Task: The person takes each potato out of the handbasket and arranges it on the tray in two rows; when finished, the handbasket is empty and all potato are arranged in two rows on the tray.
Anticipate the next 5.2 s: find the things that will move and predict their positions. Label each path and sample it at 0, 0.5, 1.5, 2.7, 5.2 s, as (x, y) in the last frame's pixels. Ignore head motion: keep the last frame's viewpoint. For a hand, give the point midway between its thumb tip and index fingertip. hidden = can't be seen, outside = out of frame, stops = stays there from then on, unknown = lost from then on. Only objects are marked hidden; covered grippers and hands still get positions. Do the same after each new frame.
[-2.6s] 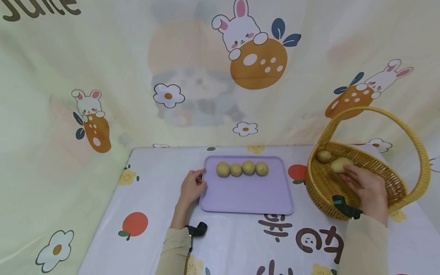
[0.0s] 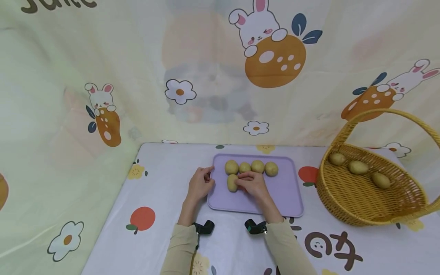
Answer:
right hand: (243, 178) (245, 176) (288, 159) (342, 151) (337, 160)

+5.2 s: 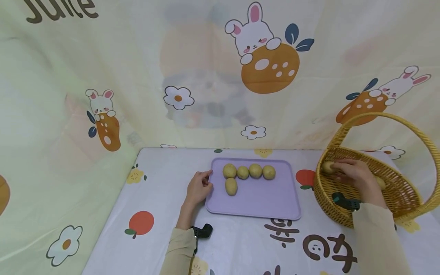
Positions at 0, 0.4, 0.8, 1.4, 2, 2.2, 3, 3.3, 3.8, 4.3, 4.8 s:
small round yellow potato: (329, 167) (331, 166) (312, 168) (286, 170) (262, 180) (258, 183) (246, 185) stops

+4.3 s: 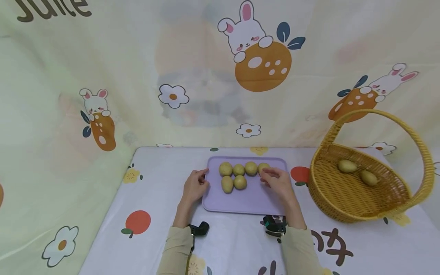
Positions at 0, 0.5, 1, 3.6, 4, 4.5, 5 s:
pale yellow potato: (347, 166) (347, 166) hidden (340, 161) (339, 164) (326, 169) (311, 168)
right hand: (268, 170) (307, 155) (346, 155) (345, 158) (347, 162) (334, 166) (319, 163)

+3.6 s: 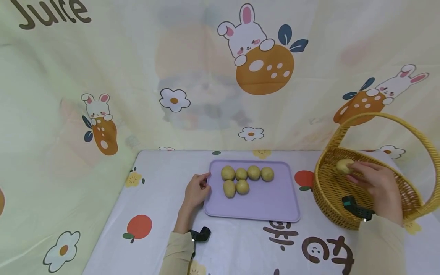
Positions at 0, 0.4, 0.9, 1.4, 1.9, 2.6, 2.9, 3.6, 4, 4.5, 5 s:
pale yellow potato: (346, 166) (345, 169) (331, 174) (315, 173) (294, 172) (264, 185) (260, 187) (256, 186) stops
right hand: (352, 163) (353, 167) (340, 171) (324, 168) (302, 169) (273, 180) (269, 183) (267, 183) (271, 181) (285, 172) (318, 157)

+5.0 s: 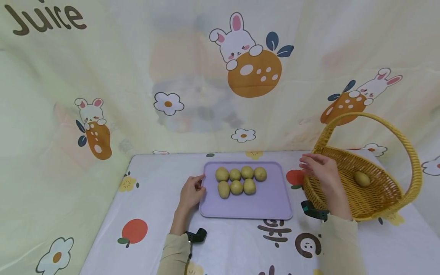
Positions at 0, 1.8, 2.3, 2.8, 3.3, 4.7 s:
oval yellow-brown potato: (362, 179) hidden hidden hidden (317, 176) (273, 179)

